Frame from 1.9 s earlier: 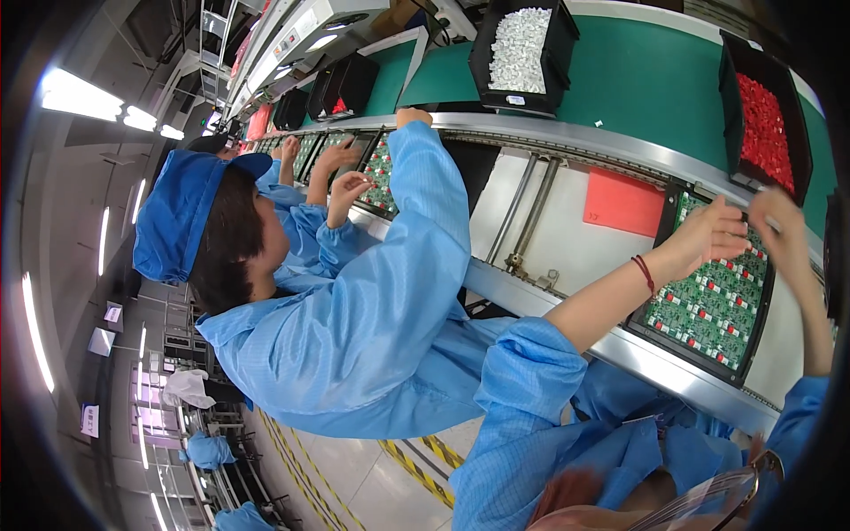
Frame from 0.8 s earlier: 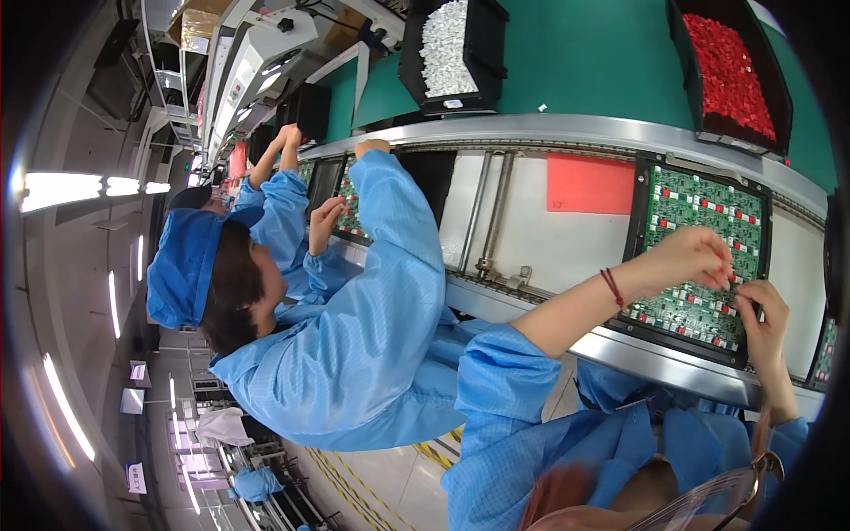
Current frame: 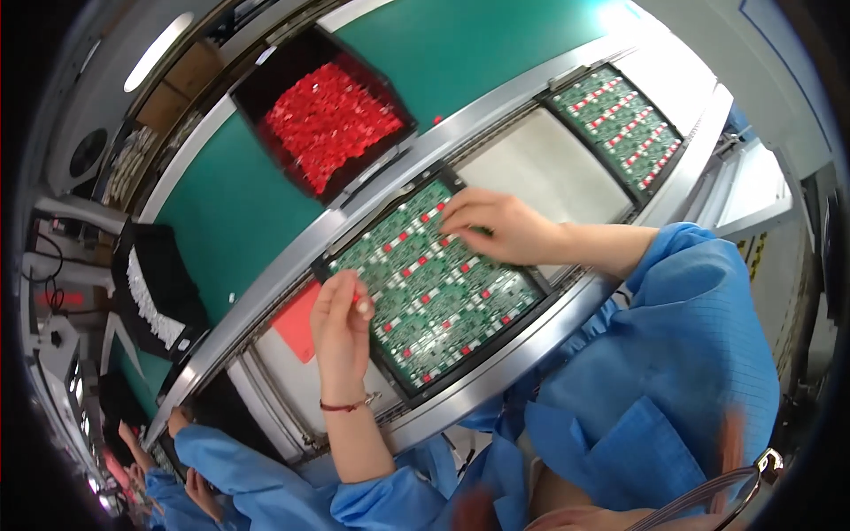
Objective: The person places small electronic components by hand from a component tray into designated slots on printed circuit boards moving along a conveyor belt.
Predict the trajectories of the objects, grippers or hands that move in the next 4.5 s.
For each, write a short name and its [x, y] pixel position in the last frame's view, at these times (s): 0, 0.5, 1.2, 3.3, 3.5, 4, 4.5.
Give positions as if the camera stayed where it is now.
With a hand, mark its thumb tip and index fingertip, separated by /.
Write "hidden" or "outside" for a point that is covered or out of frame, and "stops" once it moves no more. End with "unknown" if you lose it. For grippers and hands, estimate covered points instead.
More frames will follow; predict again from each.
black tray of green circuit boards: [432, 285] [432, 285] [432, 285] hidden [408, 243] [378, 266] [387, 312]
left hand: [344, 279]/[354, 270] [317, 279]/[325, 267] [289, 252]/[297, 250] [351, 243]/[362, 241] [329, 234]/[337, 237] [331, 226]/[332, 223] [354, 270]/[347, 265]
right hand: [461, 236]/[449, 234] [457, 221]/[445, 213] [440, 178]/[431, 174] unknown

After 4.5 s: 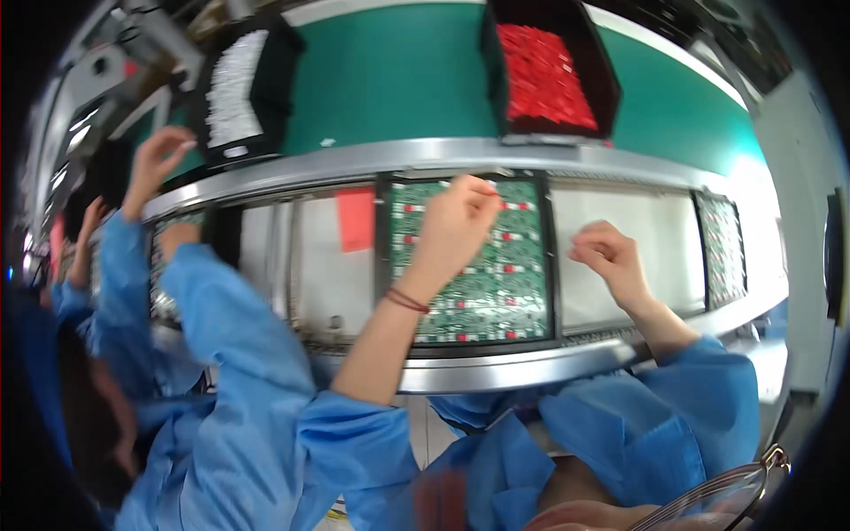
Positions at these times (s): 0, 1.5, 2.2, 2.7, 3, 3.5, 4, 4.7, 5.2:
small red connector: [499, 204] [473, 198] [488, 270] [490, 272] [489, 270] [493, 269] [488, 256] [480, 236] [463, 238]
small red connector: hidden hidden hidden hidden hidden hidden [559, 256] [536, 254] [540, 252]
left hand: [499, 205]/[490, 197] [475, 206]/[469, 199] [479, 273]/[478, 270] [482, 273]/[480, 269] [484, 273]/[481, 268] [486, 273]/[482, 271] [471, 261]/[476, 245] [468, 230]/[473, 228] [469, 241]/[479, 227]
right hand: [580, 251]/[576, 244] [533, 244]/[524, 228] [510, 98]/[505, 91] [504, 98]/[500, 91] [500, 97]/[497, 90] [543, 163]/[535, 151] [560, 262]/[560, 253] [546, 268]/[542, 262] [542, 258]/[540, 246]

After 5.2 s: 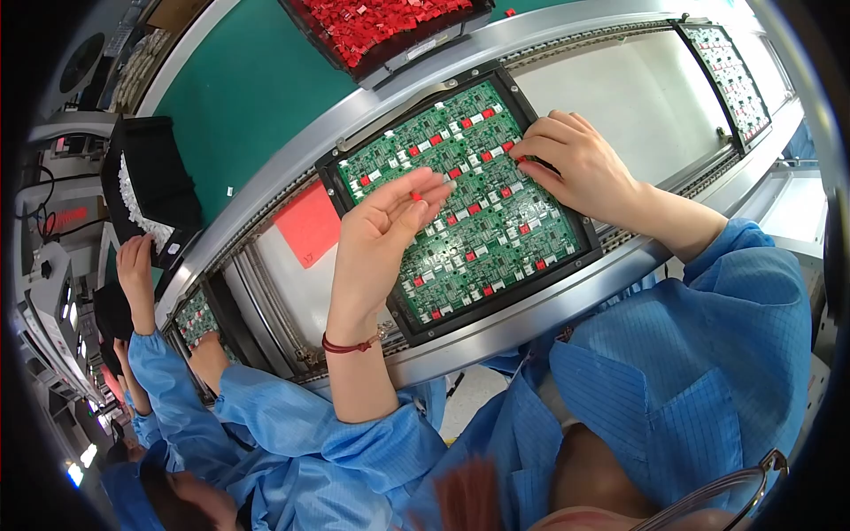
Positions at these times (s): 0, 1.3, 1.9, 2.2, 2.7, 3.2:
small red connector: [416, 196] [488, 241] [496, 242] [496, 241] [479, 249] [481, 246]
left hand: [423, 198]/[429, 172] [483, 252]/[493, 227] [485, 249]/[489, 212] [485, 252]/[489, 215] [477, 262]/[467, 252] [479, 255]/[472, 245]
right hand: [528, 166]/[519, 155] [542, 157]/[528, 121] [539, 152]/[535, 126] [536, 152]/[532, 126] [508, 248]/[506, 233] [500, 225]/[500, 214]

